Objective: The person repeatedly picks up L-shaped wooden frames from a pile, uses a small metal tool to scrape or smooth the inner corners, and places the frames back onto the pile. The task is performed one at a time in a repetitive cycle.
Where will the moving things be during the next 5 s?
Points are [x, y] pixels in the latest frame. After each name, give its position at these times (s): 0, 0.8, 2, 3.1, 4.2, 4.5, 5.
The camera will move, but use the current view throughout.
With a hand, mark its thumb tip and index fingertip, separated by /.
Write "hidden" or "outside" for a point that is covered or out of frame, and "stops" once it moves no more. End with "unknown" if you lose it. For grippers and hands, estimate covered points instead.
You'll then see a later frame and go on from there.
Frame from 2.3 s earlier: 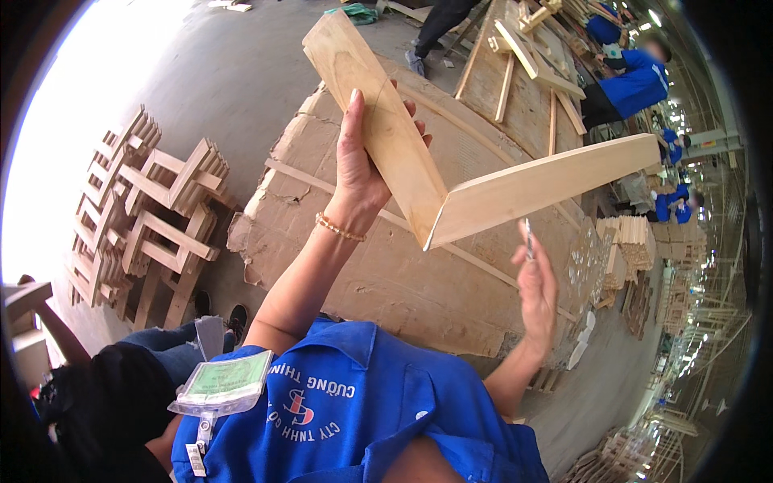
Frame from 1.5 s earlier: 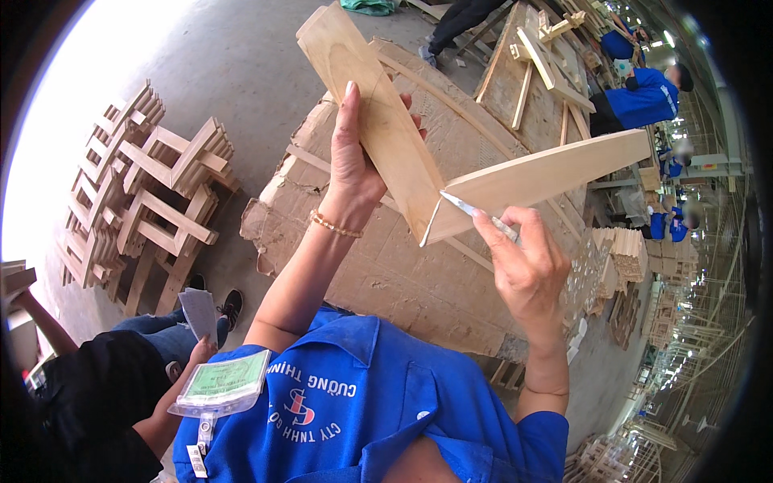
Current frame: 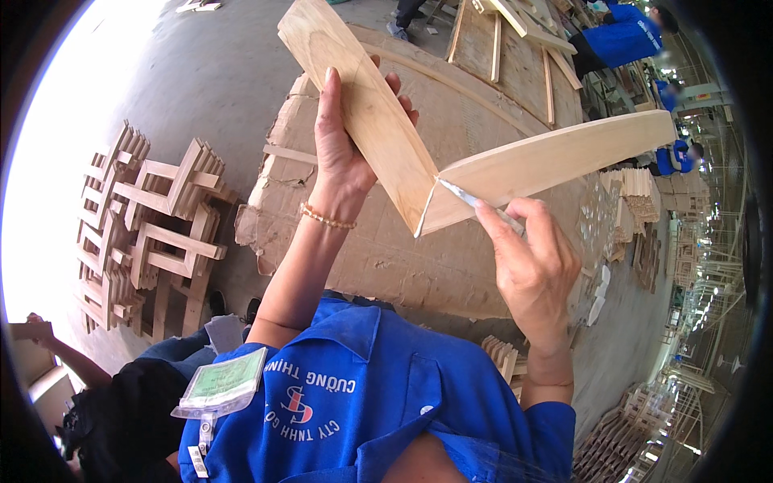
L-shaped wooden frame: [465, 181] [473, 208] [560, 402] [500, 440] outside [420, 474] [416, 464]
small metal scraper: [473, 203] [447, 260] hidden outside hidden hidden hidden
left hand: [332, 74]/[379, 64] [381, 83]/[418, 87] [519, 365]/[505, 372] [500, 395]/[499, 388] [429, 438]/[428, 430] [393, 413]/[393, 402] [383, 415]/[381, 406]
right hand: [507, 235]/[488, 206] [471, 286]/[459, 269] outside outside/[479, 477] [386, 474]/[389, 473] [392, 451]/[395, 458] [390, 440]/[394, 449]

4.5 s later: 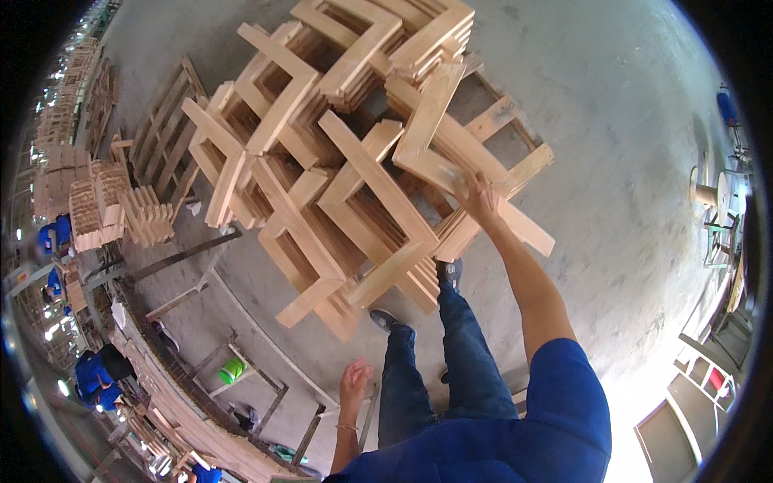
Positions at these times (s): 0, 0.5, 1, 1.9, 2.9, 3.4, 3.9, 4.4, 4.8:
L-shaped wooden frame: [435, 170] [430, 168] [447, 169] [447, 173] [425, 233] [425, 233] hidden hidden hidden
small metal scraper: hidden hidden hidden [521, 231] [532, 358] [414, 429] [272, 468] [215, 466] [183, 413]
left hand: [366, 367]/[362, 357] [382, 365]/[380, 357] [383, 361]/[381, 353] [385, 362]/[384, 355] [316, 400]/[320, 399] [311, 431]/[331, 412] [304, 456]/[300, 440] [262, 477]/[266, 470] [258, 481]/[253, 468]
right hand: [456, 189]/[464, 168] [447, 193]/[456, 168] [513, 248]/[527, 223] [520, 234]/[530, 213] [520, 358]/[514, 361] [314, 402]/[301, 386] [267, 476]/[256, 459] [216, 475]/[208, 457] [193, 421]/[198, 408]

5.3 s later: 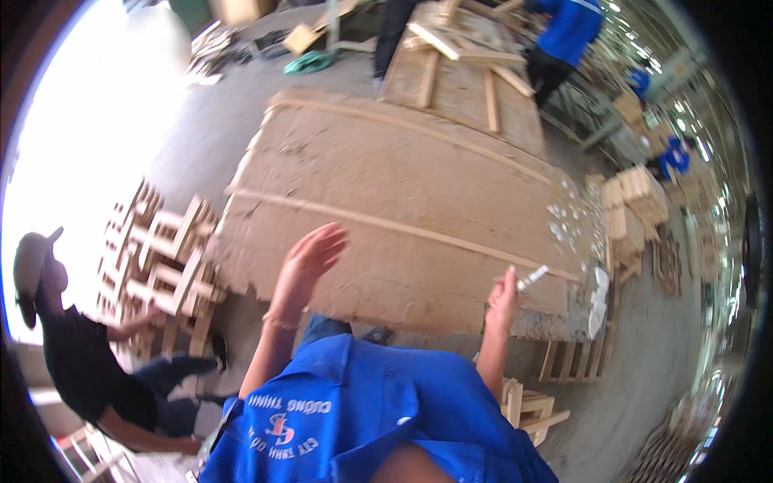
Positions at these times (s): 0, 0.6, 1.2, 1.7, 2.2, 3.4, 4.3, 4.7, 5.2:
small metal scraper: [530, 279] [462, 214] [444, 199] [486, 201] [475, 185] [494, 226] [311, 248] [352, 233] [358, 250]
left hand: [320, 236]/[336, 226] [308, 191]/[325, 185] [400, 187]/[428, 182] [393, 180]/[438, 203] [410, 215]/[434, 227] [212, 302]/[230, 267] [149, 319]/[155, 323] [157, 249]/[161, 245] [192, 183]/[198, 180]
right hand: [512, 270]/[501, 280] [440, 213]/[431, 225] [431, 193]/[416, 199] [468, 190]/[445, 195] [455, 180]/[443, 202] [480, 221]/[463, 229] [297, 251]/[287, 269] [336, 230]/[320, 236] [343, 243]/[328, 248]

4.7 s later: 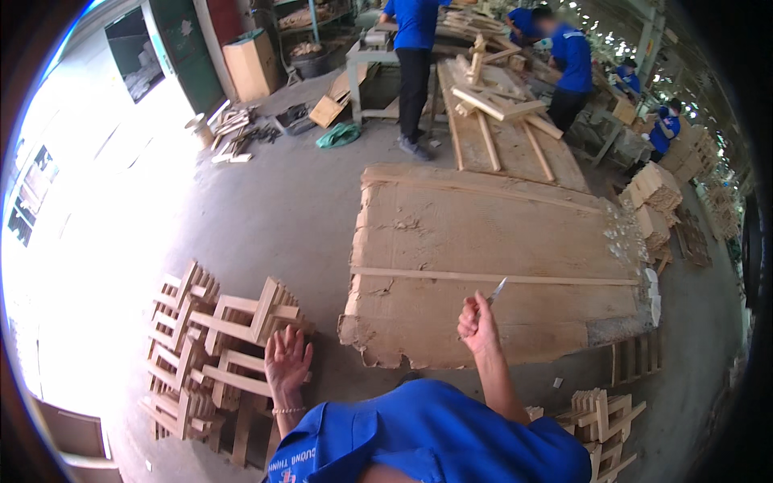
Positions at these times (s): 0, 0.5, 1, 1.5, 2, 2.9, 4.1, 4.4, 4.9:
small metal scraper: [496, 291] [507, 303] [469, 381] [452, 271] [431, 180] [472, 132] [469, 173] [432, 169] [317, 206]
L-shaped wooden frame: [515, 111] [515, 111] [515, 111] [515, 111] [515, 111] [515, 111] [527, 165] [522, 149] [526, 152]
L-shaped wooden frame: [502, 103] [502, 103] [502, 103] [502, 103] [502, 103] [502, 103] [513, 134] stops
left hand: [270, 337]/[276, 332] [294, 265]/[301, 261] [322, 220]/[321, 227] [309, 174]/[341, 175] [307, 139]/[318, 146] [405, 102]/[408, 109] [461, 143]/[481, 133] [461, 123]/[474, 120] [440, 131]/[436, 139]
right hand: [480, 291]/[468, 299] [488, 301]/[476, 308] [478, 377]/[462, 383] [469, 374]/[464, 361] [418, 178]/[408, 176] [463, 121]/[463, 130] [468, 166]/[463, 167] [437, 161]/[432, 164] [328, 199]/[333, 199]

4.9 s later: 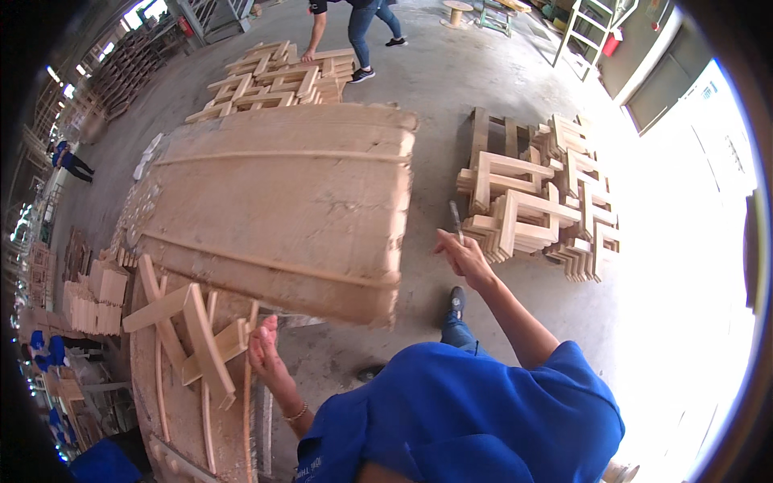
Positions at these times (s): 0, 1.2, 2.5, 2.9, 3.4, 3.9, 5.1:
small metal scraper: [457, 222] [458, 123] [345, 66] [310, 67] [201, 112] [164, 277] [204, 90]
L-shaped wooden frame: [167, 305] [167, 305] [167, 305] [167, 305] [167, 305] [167, 305] [212, 173]
left hand: [259, 330]/[271, 325] [304, 163]/[306, 166] [284, 103]/[289, 97] [261, 115]/[263, 111] [278, 134]/[273, 135] [296, 167]/[291, 168] [203, 136]/[191, 150]
right hand: [443, 232]/[437, 251] [447, 130]/[455, 134] [343, 71]/[344, 73] [306, 75]/[307, 75] [206, 117]/[215, 114] [170, 279]/[186, 288] [205, 84]/[197, 87]

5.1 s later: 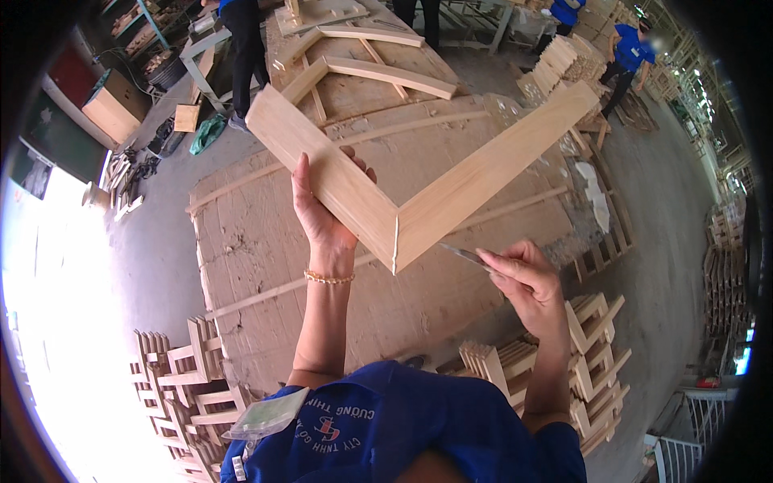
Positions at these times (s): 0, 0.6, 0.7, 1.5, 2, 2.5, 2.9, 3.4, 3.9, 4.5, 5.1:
small metal scraper: [469, 256] [452, 343] [455, 346] [476, 363] [632, 323] [668, 343] [614, 346] [583, 301] [594, 302] [565, 316] [552, 321]
L-shaped wooden frame: [437, 214] [470, 251] [474, 250] [473, 257] [522, 283] [603, 240] [578, 253] [548, 250] [551, 235] [536, 220] [534, 223]
left hand: [298, 159]/[329, 146] [344, 204]/[369, 184] [351, 205]/[375, 184] [369, 207]/[401, 188] [464, 229]/[511, 251] [547, 306]/[540, 280] [522, 340]/[516, 321] [492, 359]/[483, 338] [492, 355]/[482, 332] [484, 346]/[480, 332] [483, 358]/[472, 335]
right hand: [494, 275]/[486, 249] [486, 346]/[477, 336] [499, 335]/[493, 323] [497, 364]/[488, 360] [618, 323]/[605, 307] [659, 328]/[642, 328] [619, 366]/[625, 348] [610, 321]/[606, 311] [602, 335]/[609, 324] [571, 341]/[580, 331] [560, 352]/[570, 339]

